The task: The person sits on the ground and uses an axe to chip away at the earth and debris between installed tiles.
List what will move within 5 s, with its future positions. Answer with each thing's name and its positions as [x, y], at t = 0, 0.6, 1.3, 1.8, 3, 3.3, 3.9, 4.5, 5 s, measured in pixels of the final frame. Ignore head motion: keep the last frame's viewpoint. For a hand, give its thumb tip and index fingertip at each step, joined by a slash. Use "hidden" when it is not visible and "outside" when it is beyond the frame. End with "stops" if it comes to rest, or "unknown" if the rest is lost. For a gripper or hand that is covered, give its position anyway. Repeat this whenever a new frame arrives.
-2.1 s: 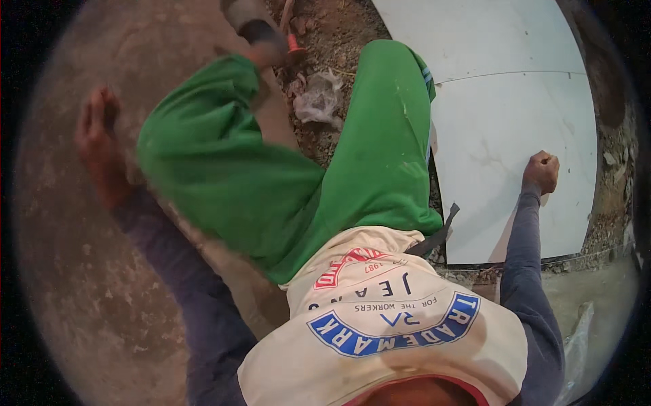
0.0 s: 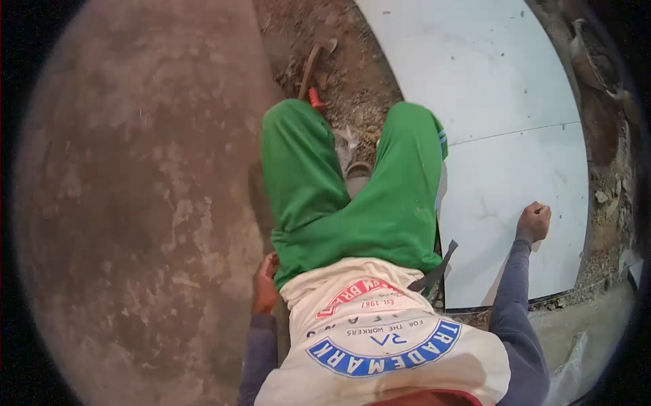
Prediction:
left hand: [285, 268]/[279, 252] [287, 216]/[276, 199] [278, 199]/[281, 195] [275, 209]/[276, 200] [279, 217]/[277, 202] [272, 213]/[276, 202] [280, 218]/[283, 209] [272, 220]/[274, 210] [275, 217]/[276, 208]

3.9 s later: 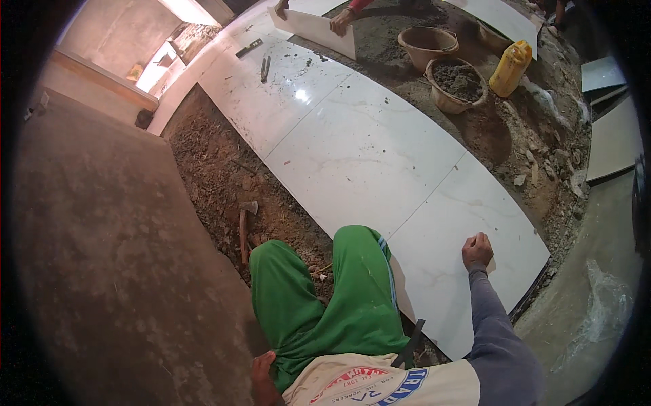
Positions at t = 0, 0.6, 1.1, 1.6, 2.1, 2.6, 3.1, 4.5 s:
crumpled clear plastic scrap: [303, 289] [303, 289] [303, 289] [303, 289] [303, 289] [303, 289] [303, 289] [342, 248]
left hand: [275, 364]/[275, 356] [269, 368]/[267, 360] [270, 365]/[268, 358] [265, 360]/[268, 359] [269, 362]/[269, 361] [279, 396]/[282, 391] [268, 332]/[265, 330] [256, 257]/[258, 255]
right hand: [476, 237]/[477, 241] [473, 237]/[475, 239] [476, 238]/[478, 241] [475, 237]/[478, 240] [476, 237]/[478, 240] [476, 235]/[477, 239] [478, 234]/[480, 239] [344, 238]/[344, 238]

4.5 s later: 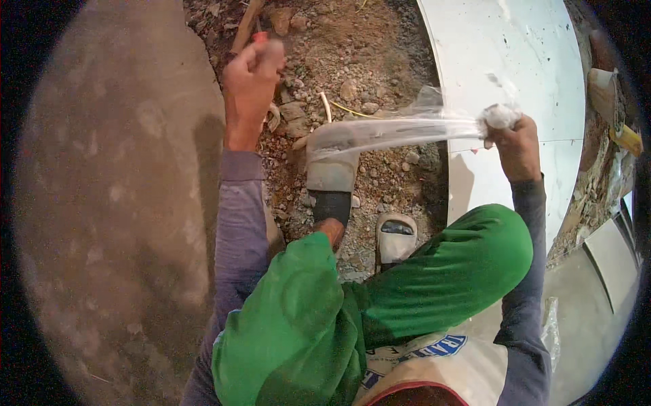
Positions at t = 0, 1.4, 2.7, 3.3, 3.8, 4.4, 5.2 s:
brown root-like piece of debris: hidden [281, 106] [270, 110] [267, 114] [267, 112] [258, 119] [269, 129]
left hand: [286, 50]/[284, 49] [284, 112]/[272, 106] [268, 116]/[266, 118] [266, 121]/[264, 123] [282, 113]/[270, 124] [270, 117]/[262, 129] [282, 137]/[279, 144]
right hand: [492, 123]/[483, 118] [595, 210]/[597, 201] [541, 260]/[538, 213] [494, 233]/[500, 190] [478, 226]/[482, 184] [488, 291]/[503, 237] [474, 205]/[480, 167]

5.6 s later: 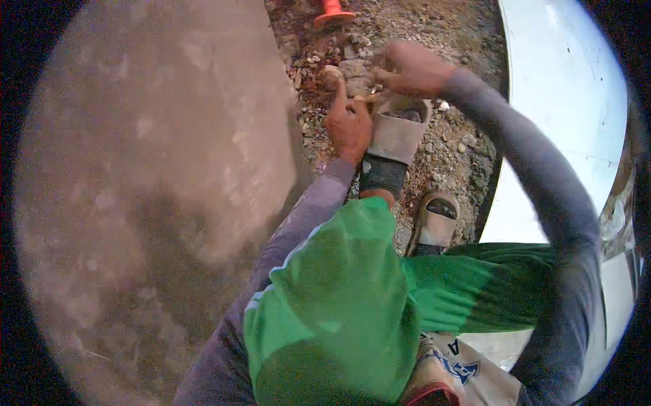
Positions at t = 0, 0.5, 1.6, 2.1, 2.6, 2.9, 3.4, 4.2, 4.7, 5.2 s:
brown root-like piece of debris: [332, 76] [321, 87] [320, 89] [309, 92] [294, 96] [239, 67] [289, 80] [304, 29] [391, 30] [560, 230]
left hand: [360, 98]/[332, 78] [314, 86]/[334, 84] [321, 94]/[333, 91] [295, 104]/[313, 103] [243, 131]/[272, 118] [221, 129]/[249, 116] [268, 106]/[290, 106] [287, 55]/[281, 42] [243, 28]/[250, 20] [366, 41]/[369, 52]
right hand: [372, 75]/[378, 65] [328, 79]/[343, 77] [327, 95]/[338, 96] [302, 113]/[321, 118] [267, 143]/[274, 139] [210, 188]/[223, 175] [306, 131]/[312, 131] [328, 62]/[321, 5] [415, 76]/[423, 33] [550, 247]/[559, 231]

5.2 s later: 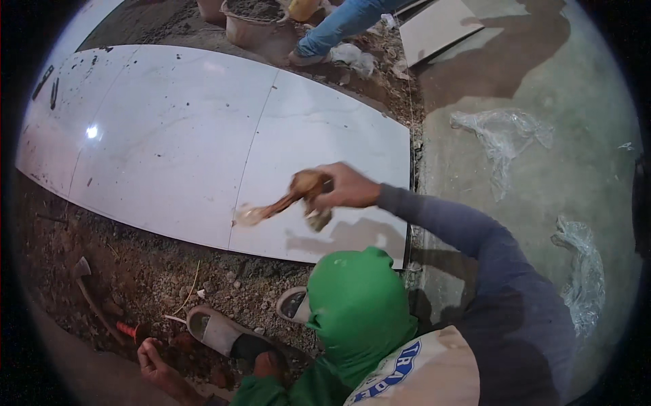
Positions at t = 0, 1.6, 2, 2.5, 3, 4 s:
left hand: [143, 345]/[152, 341] [239, 368]/[240, 380] [189, 363]/[180, 368] [192, 345]/[180, 350] [185, 333]/[173, 346] [179, 322]/[172, 318]
right hand: [315, 206]/[306, 188] [188, 292]/[182, 285] [204, 356]/[194, 352] [168, 287]/[165, 285] [190, 278]/[191, 277] [250, 263]/[241, 265]

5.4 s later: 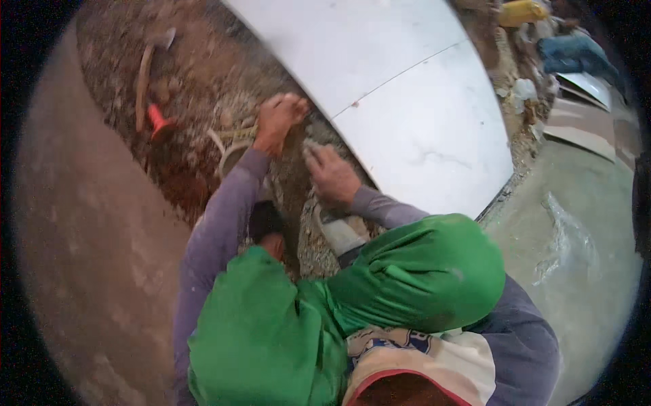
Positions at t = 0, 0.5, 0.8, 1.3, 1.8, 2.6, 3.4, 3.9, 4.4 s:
wooden-handled axe: [144, 73] [144, 73] [144, 73] [144, 73] [142, 72] [198, 85] [203, 94] [204, 89] [185, 83]
chisel with orange grip: [156, 117] [156, 117] [156, 117] [156, 117] [156, 117] [156, 117] [154, 155] [167, 178] [133, 156]
left hand: [293, 97]/[298, 103] [282, 95]/[272, 97] [278, 97]/[264, 98] [196, 111]/[206, 119] [155, 108]/[143, 115] [162, 134]/[166, 138] [159, 146]/[161, 153] [169, 172]/[171, 176] [126, 149]/[136, 152]
right hand: [314, 173]/[308, 150] [304, 173]/[301, 148] [297, 171]/[298, 149] [323, 171]/[315, 158] [293, 75]/[283, 62] [212, 123]/[215, 125] [205, 132]/[204, 143] [198, 137]/[197, 146] [175, 135]/[181, 146]

